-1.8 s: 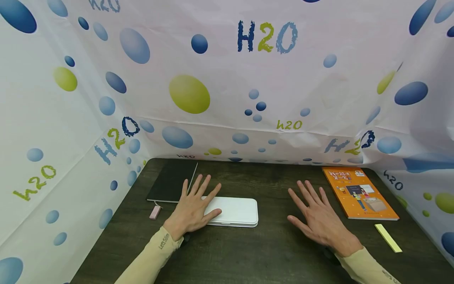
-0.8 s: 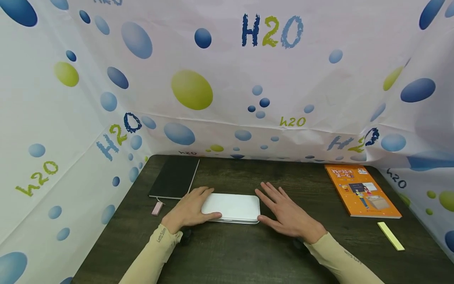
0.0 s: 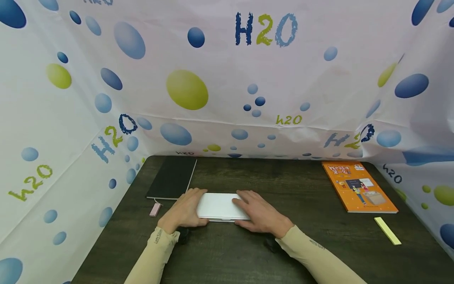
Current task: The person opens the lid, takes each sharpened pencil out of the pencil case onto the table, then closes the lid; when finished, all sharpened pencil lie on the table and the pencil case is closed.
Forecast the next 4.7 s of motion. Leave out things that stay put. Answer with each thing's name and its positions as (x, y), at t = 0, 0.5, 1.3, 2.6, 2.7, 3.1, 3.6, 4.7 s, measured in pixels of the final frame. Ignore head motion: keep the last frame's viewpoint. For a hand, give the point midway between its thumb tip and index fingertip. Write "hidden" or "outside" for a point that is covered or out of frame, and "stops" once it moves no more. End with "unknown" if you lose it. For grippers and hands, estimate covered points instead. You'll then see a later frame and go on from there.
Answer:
white plastic pencil case: (226, 207) (226, 207) (226, 207) (228, 208) (228, 208) (228, 204) (228, 198) (229, 197)
right hand: (232, 211) (232, 210) (233, 211) (244, 201) (247, 199) (251, 185) (253, 174) (254, 174)

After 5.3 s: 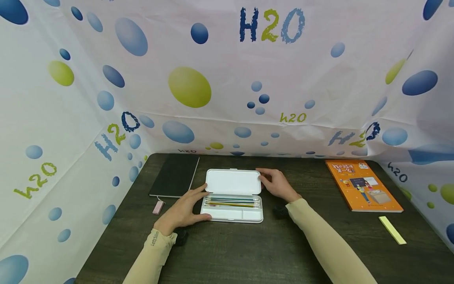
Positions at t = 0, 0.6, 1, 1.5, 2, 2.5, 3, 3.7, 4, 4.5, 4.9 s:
mint green pencil: (233, 202) (233, 202) (233, 202) (233, 202) (233, 202) (233, 203) (234, 204) (244, 201) (264, 196) (298, 191) (300, 193)
right hand: (257, 173) (260, 173) (262, 179) (254, 200) (252, 207) (253, 208) (254, 209) (264, 202) (281, 199) (315, 198) (317, 201)

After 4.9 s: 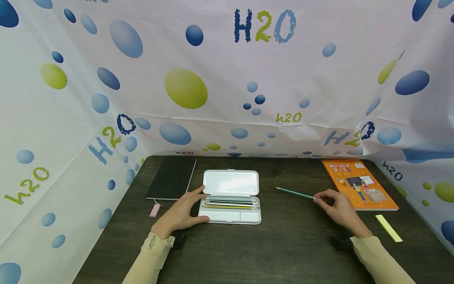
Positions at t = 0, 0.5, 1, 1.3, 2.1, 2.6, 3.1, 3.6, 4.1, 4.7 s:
blue-gray pencil: (231, 202) (231, 202) (231, 202) (231, 202) (231, 202) (231, 202) (231, 202) (231, 202) (232, 202) (232, 213)
right hand: (314, 200) (314, 204) (314, 204) (311, 201) (261, 204) (250, 207) stops

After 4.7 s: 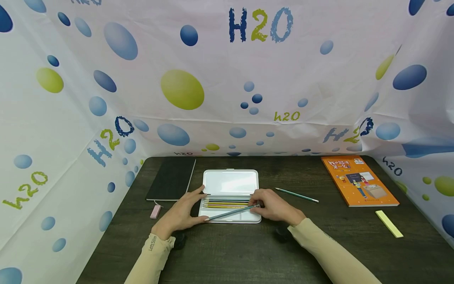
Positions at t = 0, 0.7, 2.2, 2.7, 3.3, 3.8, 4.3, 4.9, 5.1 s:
blue-gray pencil: (232, 213) (252, 202) (292, 199) (292, 201) (306, 206) stops
right hand: (249, 210) (269, 202) (312, 207) (311, 210) (310, 206) (287, 199) (263, 199) (249, 207) (249, 208)

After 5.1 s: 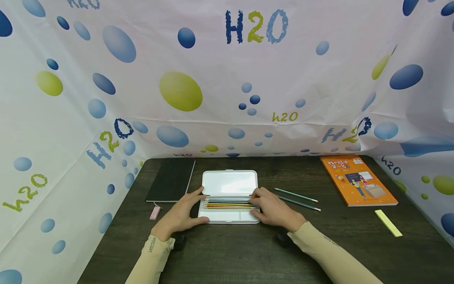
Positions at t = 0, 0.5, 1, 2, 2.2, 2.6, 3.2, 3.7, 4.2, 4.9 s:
yellow pencil: (229, 207) (229, 207) (229, 206) (254, 199) (265, 198) (280, 198) (289, 203) (287, 204) stops
right hand: (248, 208) (248, 210) (249, 211) (274, 204) (287, 204) (304, 206) (314, 212) (312, 217) (311, 215) (286, 204)

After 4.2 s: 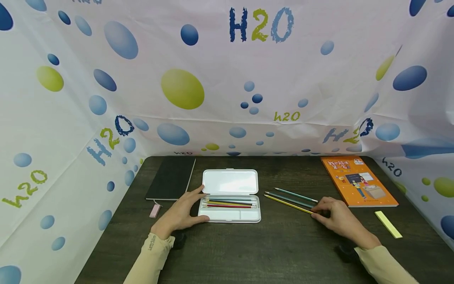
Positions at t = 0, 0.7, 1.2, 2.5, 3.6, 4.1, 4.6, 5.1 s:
black and silver pencil: hidden hidden hidden hidden (231, 204) (234, 204) (244, 203) (270, 199)
right hand: (311, 216) (287, 204) (264, 201) (244, 209) (245, 209) (246, 209) (257, 206) (288, 207)

